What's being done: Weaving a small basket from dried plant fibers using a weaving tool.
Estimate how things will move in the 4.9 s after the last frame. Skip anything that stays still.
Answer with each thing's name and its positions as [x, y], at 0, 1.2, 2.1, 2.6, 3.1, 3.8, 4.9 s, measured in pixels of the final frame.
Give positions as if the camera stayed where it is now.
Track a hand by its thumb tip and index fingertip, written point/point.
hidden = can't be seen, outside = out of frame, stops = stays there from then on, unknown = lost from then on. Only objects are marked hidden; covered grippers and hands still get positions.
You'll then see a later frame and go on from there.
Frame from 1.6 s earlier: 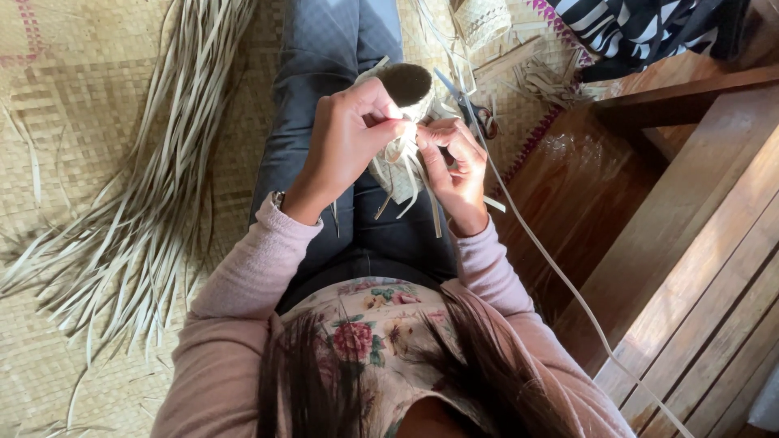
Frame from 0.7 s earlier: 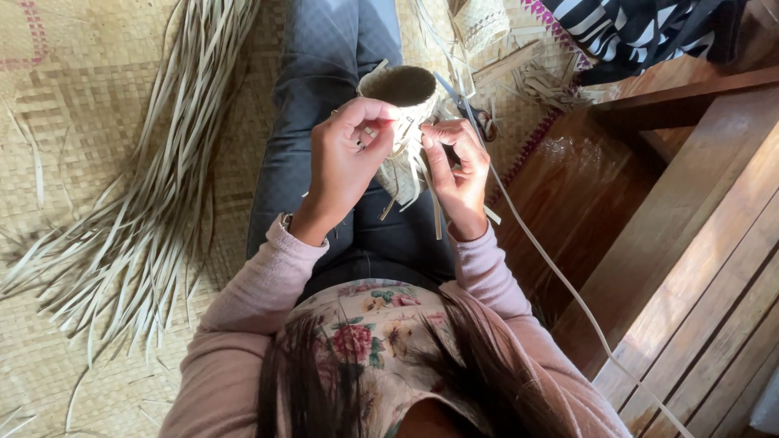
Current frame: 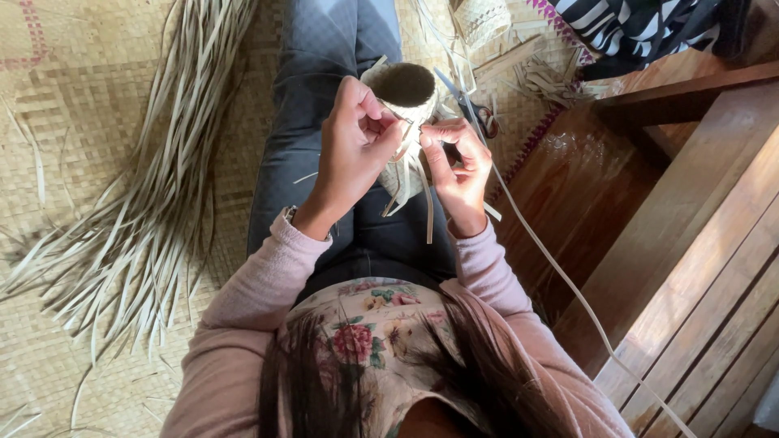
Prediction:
dark-handled metal weaving tool: [446, 147] [447, 147] [453, 146] [455, 147] [457, 147] [448, 167] [447, 166]
left hand: [399, 132]/[375, 116] [401, 123]/[373, 124] [399, 131]/[392, 122] [400, 127]/[395, 123] [411, 123]/[403, 135] [404, 116]/[421, 100] [409, 132]/[404, 123]
right hand: [421, 141]/[424, 136] [422, 135]/[423, 132] [428, 137]/[430, 132] [429, 139]/[431, 137] [433, 139]/[432, 131] [426, 145]/[419, 133] [447, 151]/[431, 138]

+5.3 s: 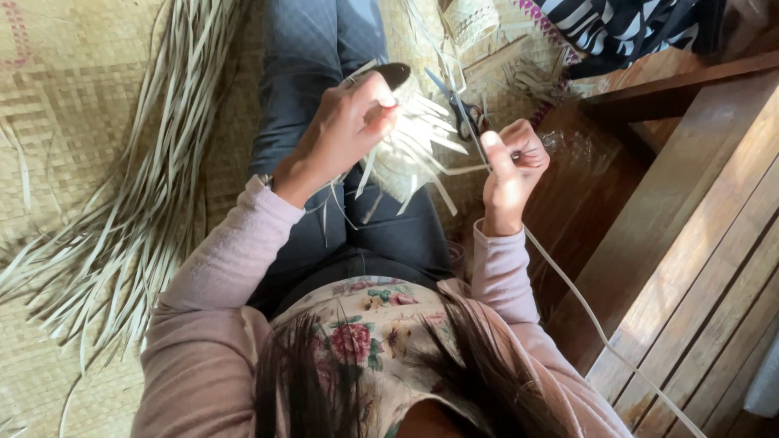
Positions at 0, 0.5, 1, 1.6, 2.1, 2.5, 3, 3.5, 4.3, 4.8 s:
small woven fiber basket: [396, 131] [392, 135] [398, 134] [385, 136] [391, 132] [406, 117] [419, 86] [417, 83] [422, 95] [420, 99]
dark-handled metal weaving tool: [477, 141] [434, 156] [444, 129] [450, 131] [452, 140] [452, 137] [457, 116] [458, 117] [459, 133] [456, 135]
left hand: [396, 112]/[391, 99] [393, 116]/[404, 97] [394, 107]/[404, 105] [413, 133]/[411, 131] [398, 142]/[404, 115] [406, 118]/[424, 98] [417, 86]/[437, 60] [414, 87]/[419, 72] [416, 107]/[423, 90] [408, 102]/[421, 88]
right hand: [488, 140]/[503, 163] [402, 145]/[407, 129] [410, 145]/[426, 133] [419, 135]/[428, 144] [424, 151]/[427, 142] [434, 140]/[431, 141] [430, 108]/[437, 127] [433, 108]/[438, 125] [428, 120]/[438, 139] [428, 130]/[436, 138]

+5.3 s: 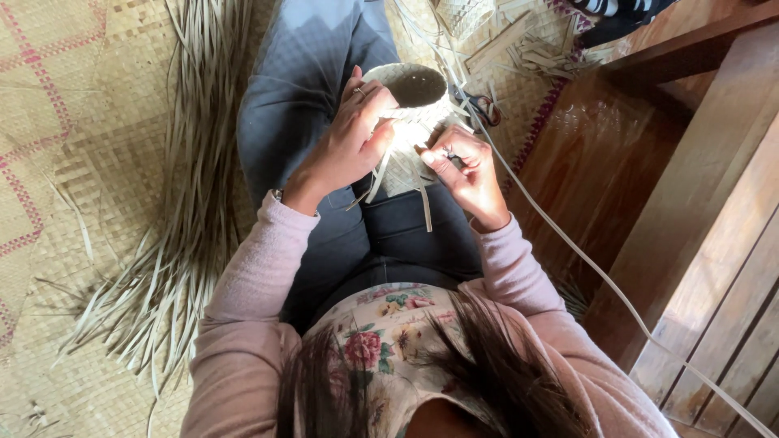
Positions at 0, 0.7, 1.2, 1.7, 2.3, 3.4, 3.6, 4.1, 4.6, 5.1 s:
small woven fiber basket: [403, 125] [418, 128] [409, 125] [408, 124] [401, 121] stops
dark-handled metal weaving tool: [448, 157] [462, 121] [458, 139] [453, 139] [446, 132] [443, 141] [445, 142] [445, 134] stops
left hand: [387, 121]/[392, 115] [414, 136]/[413, 126] [405, 132]/[406, 120] [393, 123]/[398, 119] [385, 116]/[390, 112] [391, 111]/[399, 104] [399, 116]/[402, 106] [399, 107]/[390, 116] [399, 107]/[394, 117] [397, 112]/[400, 105]
right hand: [422, 159]/[433, 164] [439, 138]/[433, 114] [431, 147]/[441, 144] [424, 146]/[429, 146] [427, 139]/[430, 139] [420, 142]/[423, 141] [422, 145]/[427, 145] [422, 143]/[423, 132] [422, 137]/[425, 136] [425, 135]/[429, 135]

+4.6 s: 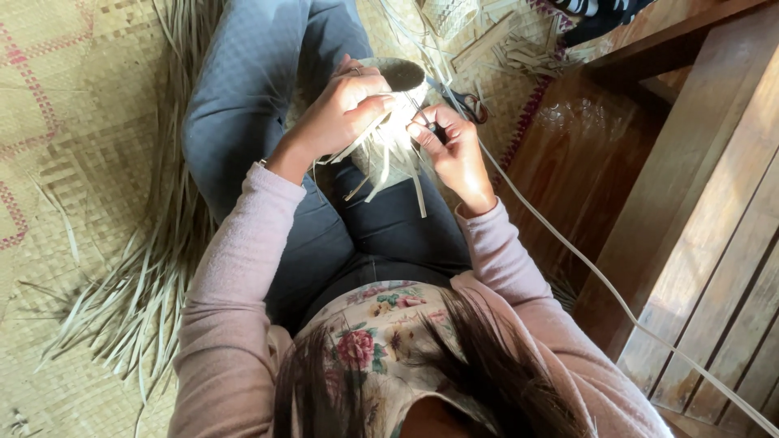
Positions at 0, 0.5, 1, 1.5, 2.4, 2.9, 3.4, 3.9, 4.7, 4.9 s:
dark-handled metal weaving tool: [432, 127] [435, 125] [437, 125] [438, 124] [431, 90] [411, 88] [434, 121] [425, 138] [435, 128] [440, 138]
left hand: [388, 101]/[384, 112] [386, 106]/[389, 100] [387, 109]/[388, 103] [390, 107]/[389, 106] [401, 100]/[394, 97] [391, 93]/[386, 98] [383, 93]/[377, 103] [391, 100]/[387, 109] [392, 100]/[391, 117] [385, 99]/[386, 109]
right hand: [412, 131]/[415, 130] [415, 130]/[420, 129] [417, 130]/[421, 130] [419, 129]/[423, 129] [416, 110]/[414, 101] [412, 105]/[410, 101] [408, 128]/[413, 132] [398, 138]/[401, 145] [406, 136]/[411, 139] [419, 140]/[422, 145]

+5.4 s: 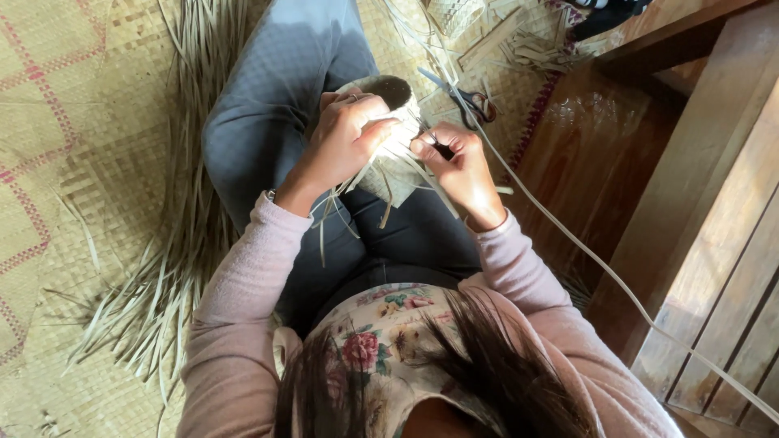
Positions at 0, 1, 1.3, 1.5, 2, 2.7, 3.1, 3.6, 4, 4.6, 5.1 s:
dark-handled metal weaving tool: [437, 144] [433, 155] [433, 155] [432, 151] [430, 148] [415, 141] [423, 141] stops
left hand: [402, 122]/[388, 129] [387, 122]/[380, 129] [391, 119]/[380, 130] [389, 119]/[383, 128] [393, 121]/[380, 132] [388, 121]/[374, 134] [376, 99]/[372, 104] [385, 157]/[380, 153] [361, 127]/[356, 122] [372, 133]/[368, 131] [373, 131]/[372, 127]
right hand: [412, 145]/[418, 157] [417, 146]/[404, 135] [419, 142]/[405, 128] [426, 153]/[407, 127] [428, 152]/[408, 130] [409, 144]/[403, 135] [405, 138]/[403, 132] stops

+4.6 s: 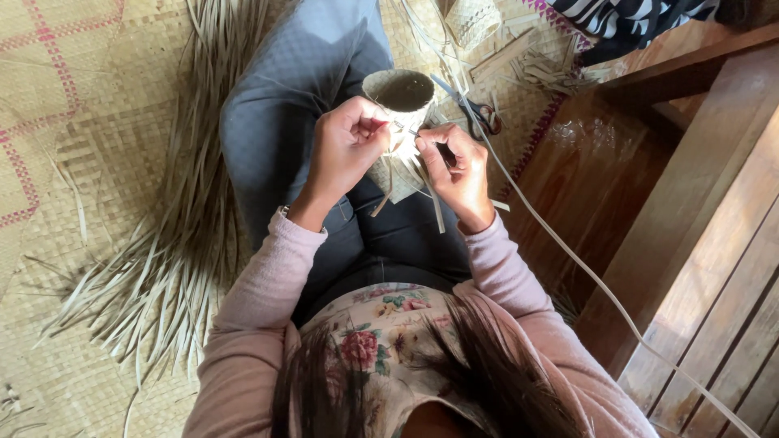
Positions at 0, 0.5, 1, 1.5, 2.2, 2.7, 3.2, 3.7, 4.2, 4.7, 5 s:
dark-handled metal weaving tool: [437, 147] [440, 142] [443, 142] [446, 145] [450, 147] [447, 150] [451, 152] [444, 157] [445, 173] [441, 160] [452, 148]
left hand: [391, 128]/[388, 125] [392, 126]/[392, 122] [395, 126]/[391, 121] [394, 122]/[392, 121] [394, 130]/[389, 123] [392, 126]/[418, 113] [405, 123]/[399, 112] [390, 114]/[379, 126] [396, 119]/[393, 128] [388, 131]/[380, 124] [380, 128]/[382, 125]
right hand: [418, 139]/[420, 140] [421, 137]/[422, 136] [424, 139]/[427, 137] [426, 142]/[429, 140] [428, 145]/[434, 151] [424, 144]/[422, 143] [428, 147]/[428, 147] [424, 150]/[418, 137] [426, 156]/[411, 133] [447, 154]/[431, 130] [447, 156]/[445, 138]

